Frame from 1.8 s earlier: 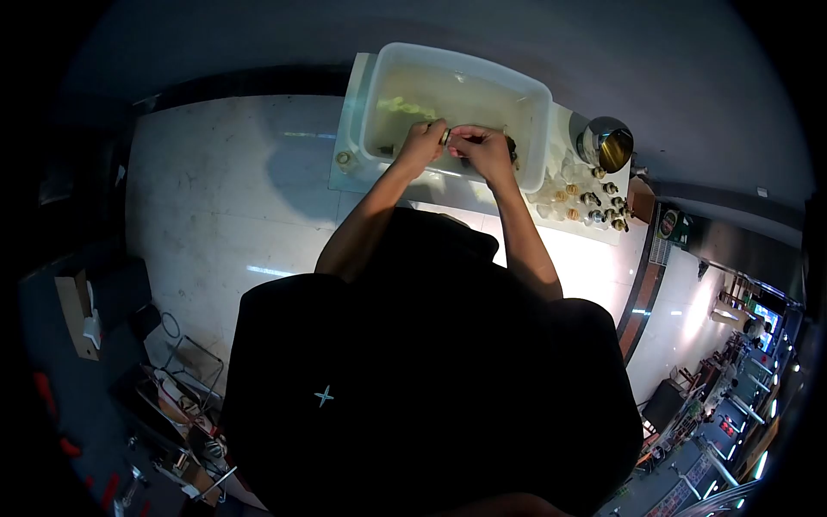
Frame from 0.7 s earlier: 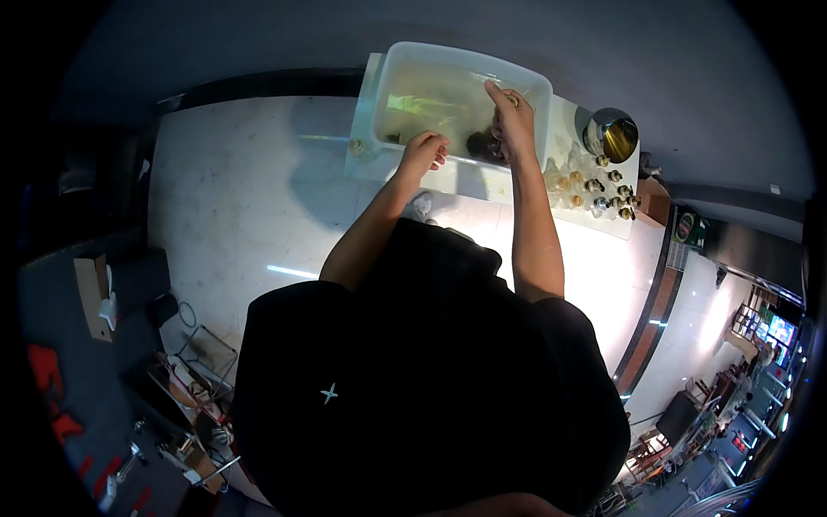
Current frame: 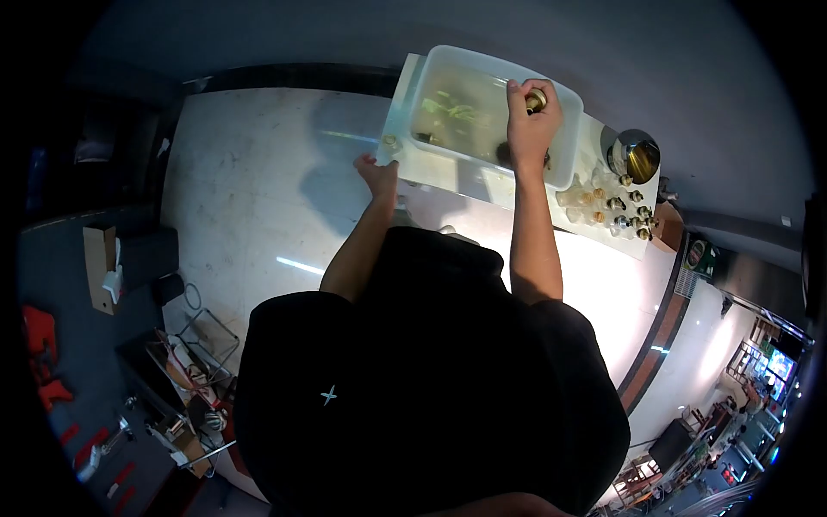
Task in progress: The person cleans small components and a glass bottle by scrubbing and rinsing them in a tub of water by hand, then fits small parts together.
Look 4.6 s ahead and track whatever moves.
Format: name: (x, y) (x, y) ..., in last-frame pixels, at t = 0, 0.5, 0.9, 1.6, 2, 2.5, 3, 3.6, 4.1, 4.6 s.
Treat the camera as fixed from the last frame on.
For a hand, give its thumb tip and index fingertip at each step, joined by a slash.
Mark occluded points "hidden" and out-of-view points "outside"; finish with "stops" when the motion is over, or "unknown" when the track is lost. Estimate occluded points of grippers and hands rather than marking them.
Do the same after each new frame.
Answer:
gold pourer spout: (534, 100) (478, 126) (497, 136) (516, 160) (511, 152) (519, 126) (494, 126) (488, 101) (479, 102) (586, 147)
clear glass bottle: (390, 143) (381, 134) (452, 91) (480, 114) (472, 124) (474, 133) (466, 136) (460, 138) (450, 140) (568, 159)
left hand: (395, 160)/(371, 154) (396, 138)/(383, 127) (442, 73)/(446, 76) (468, 97)/(479, 112) (487, 113)/(476, 111) (480, 146)/(481, 122) (469, 144)/(474, 124) (480, 139)/(478, 124) (470, 132)/(473, 124) (575, 164)/(576, 154)
right hand: (512, 84)/(519, 96) (459, 121)/(461, 126) (481, 127)/(485, 133) (500, 147)/(504, 152) (519, 141)/(507, 142) (527, 105)/(503, 115) (491, 107)/(468, 113) (509, 109)/(503, 96) (479, 109)/(482, 99) (596, 144)/(596, 144)

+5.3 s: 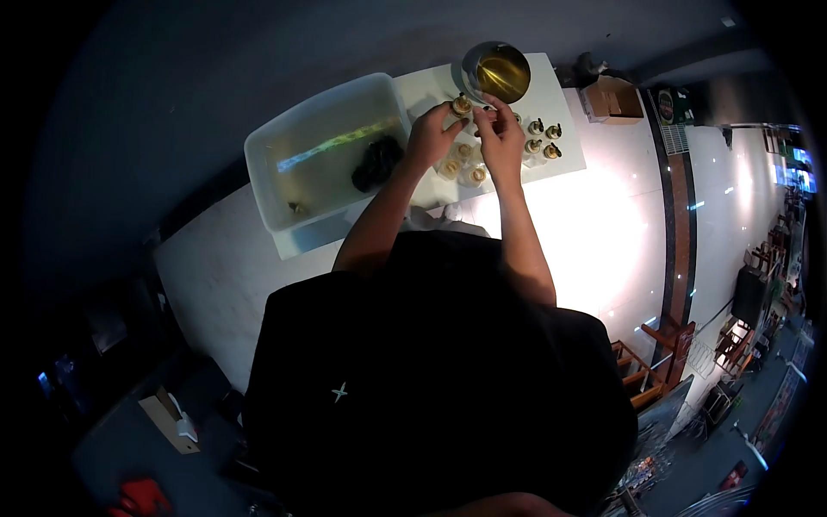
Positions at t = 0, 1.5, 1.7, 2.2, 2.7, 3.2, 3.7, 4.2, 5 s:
clear glass bottle: hidden (421, 106) (377, 122) (319, 167) (325, 172) (323, 175) (325, 178) (326, 178) (319, 166)
dark scrubbing cloth: (377, 163) (377, 163) (377, 163) (361, 166) (370, 165) (369, 181) (368, 186) (367, 183) (367, 173)
left hand: (466, 121)/(460, 109) (417, 129)/(409, 107) (382, 137)/(364, 113) (325, 179)/(312, 167) (328, 186)/(317, 178) (324, 188)/(315, 175) (326, 191)/(316, 175) (325, 192)/(317, 177) (325, 171)/(316, 158)
right hand: (477, 110)/(478, 105) (428, 120)/(430, 105) (381, 125)/(385, 109) (353, 173)/(361, 154) (361, 187)/(367, 158) (367, 192)/(375, 173) (367, 191)/(378, 179) (359, 198)/(370, 183) (354, 170)/(352, 172)

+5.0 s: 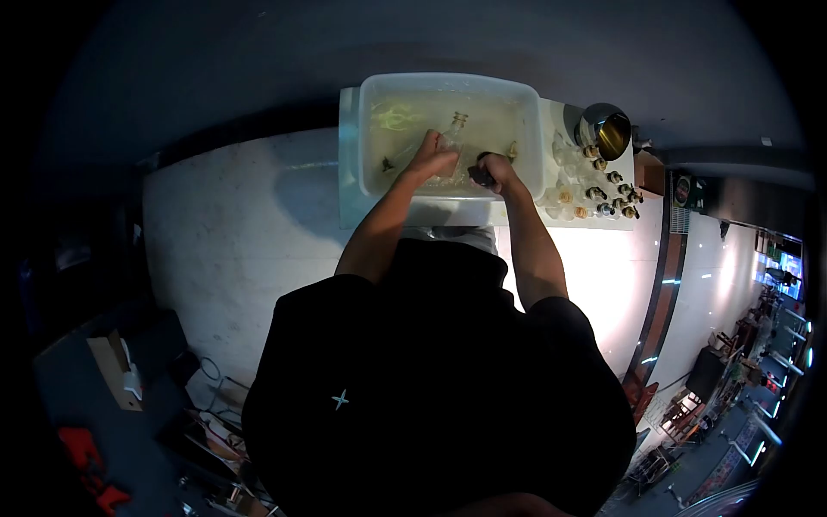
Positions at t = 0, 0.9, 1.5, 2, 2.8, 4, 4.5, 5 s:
clear glass bottle: (447, 145) (456, 153) (453, 158) (441, 154) (438, 148) (434, 156) (450, 160) (449, 160)
dark scrubbing cloth: (481, 172) (465, 130) (476, 126) (450, 158) (445, 162) (439, 160) (461, 129) (458, 127)
left hand: (456, 153)/(444, 135) (442, 128)/(463, 143) (446, 136)/(466, 152) (434, 132)/(453, 144) (421, 135)/(445, 138) (427, 142)/(442, 142) (438, 138)/(455, 146) (440, 134)/(455, 145)
right hand: (478, 164)/(474, 165) (459, 129)/(458, 123) (464, 119)/(468, 117) (443, 151)/(443, 144) (437, 158)/(438, 152) (428, 160)/(432, 153) (454, 125)/(461, 129) (448, 126)/(456, 125)

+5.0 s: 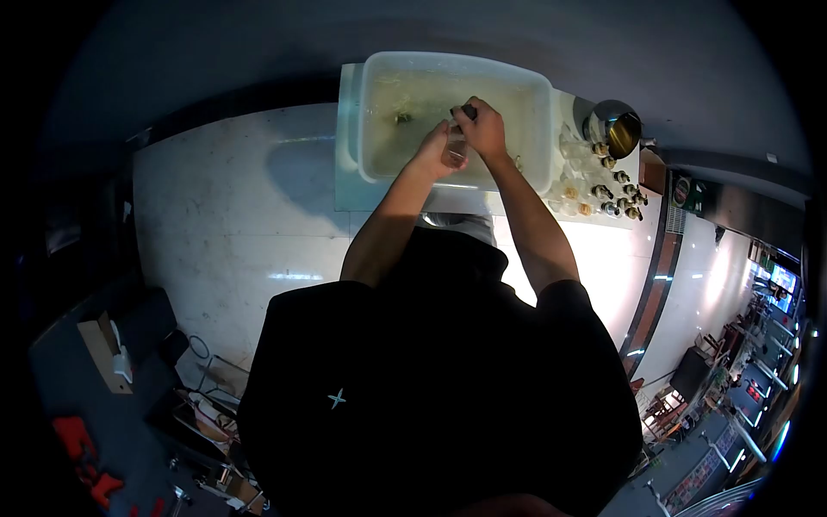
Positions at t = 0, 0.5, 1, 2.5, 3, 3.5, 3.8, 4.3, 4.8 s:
clear glass bottle: (455, 146) (442, 142) (439, 146) (455, 147) (436, 136) (443, 147) (442, 145) (440, 145) (441, 136)
dark scrubbing cloth: (465, 112) (466, 140) (442, 131) (466, 108) (469, 130) (443, 122) (444, 142) (452, 127) (468, 121)
left hand: (447, 119)/(462, 131) (431, 122)/(450, 137) (438, 121)/(450, 125) (444, 122)/(464, 136) (424, 121)/(443, 131) (441, 124)/(454, 134) (439, 119)/(451, 124) (432, 124)/(447, 128) (431, 113)/(449, 129)
right hand: (457, 112)/(465, 111) (468, 121)/(460, 125) (433, 135)/(438, 128) (456, 107)/(462, 110) (461, 139)/(468, 123) (436, 123)/(441, 118) (436, 146)/(443, 139) (441, 127)/(450, 129) (464, 119)/(472, 121)

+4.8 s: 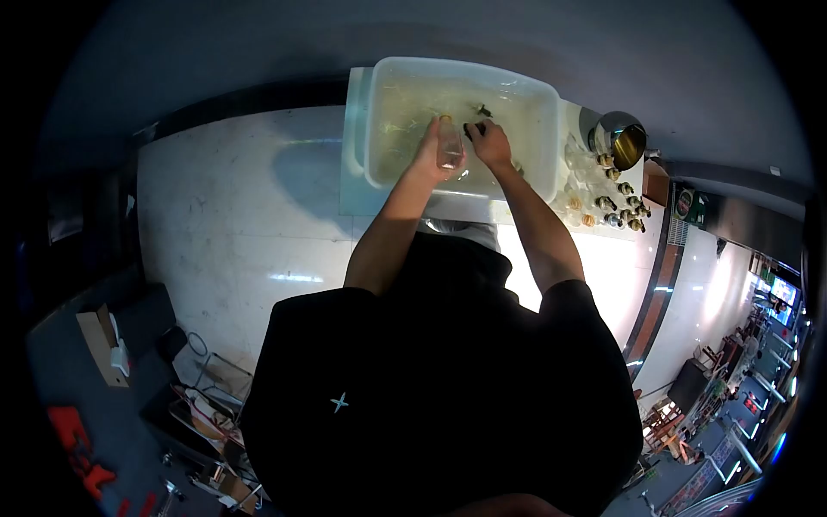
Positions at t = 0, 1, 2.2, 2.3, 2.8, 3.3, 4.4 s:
clear glass bottle: (448, 143) (452, 139) (450, 133) (448, 135) (447, 139) (432, 129) (432, 132)
dark scrubbing cloth: (476, 129) (466, 139) (466, 143) (465, 130) (460, 145) (486, 148) (477, 177)
left hand: (439, 120)/(457, 137) (443, 118)/(456, 120) (432, 113)/(446, 110) (430, 117)/(446, 114) (436, 119)/(448, 119) (448, 138)/(431, 120) (434, 146)/(427, 126)
right hand: (471, 127)/(479, 129) (460, 132)/(471, 133) (478, 119)/(472, 126) (468, 117)/(468, 123) (457, 136)/(470, 137) (479, 151)/(489, 143) (474, 162)/(483, 161)

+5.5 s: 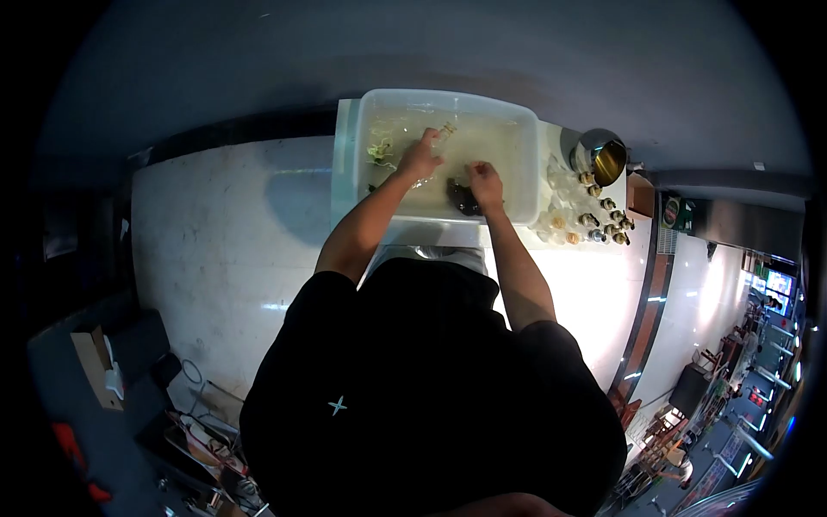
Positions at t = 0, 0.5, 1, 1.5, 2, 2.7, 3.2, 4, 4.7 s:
clear glass bottle: (429, 153) (439, 174) (445, 175) (460, 168) (443, 182) (438, 179) (440, 162) (422, 161) (422, 160)
dark scrubbing cloth: (463, 196) (463, 196) (463, 196) (463, 196) (463, 196) (463, 196) (463, 196) (449, 199) (471, 218)
left hand: (441, 159)/(437, 134) (441, 189)/(434, 161) (409, 147)/(411, 148) (388, 153)/(394, 155) (389, 160)/(392, 159) (389, 158)/(395, 162) (409, 161)/(404, 151) (413, 174)/(416, 149) (414, 172)/(419, 147)
right hand: (467, 166)/(472, 165) (465, 145)/(463, 161) (481, 152)/(475, 165) (487, 150)/(482, 160) (473, 152)/(470, 163) (470, 153)/(470, 159) (476, 145)/(475, 150) (446, 210)/(453, 198) (454, 211)/(464, 204)

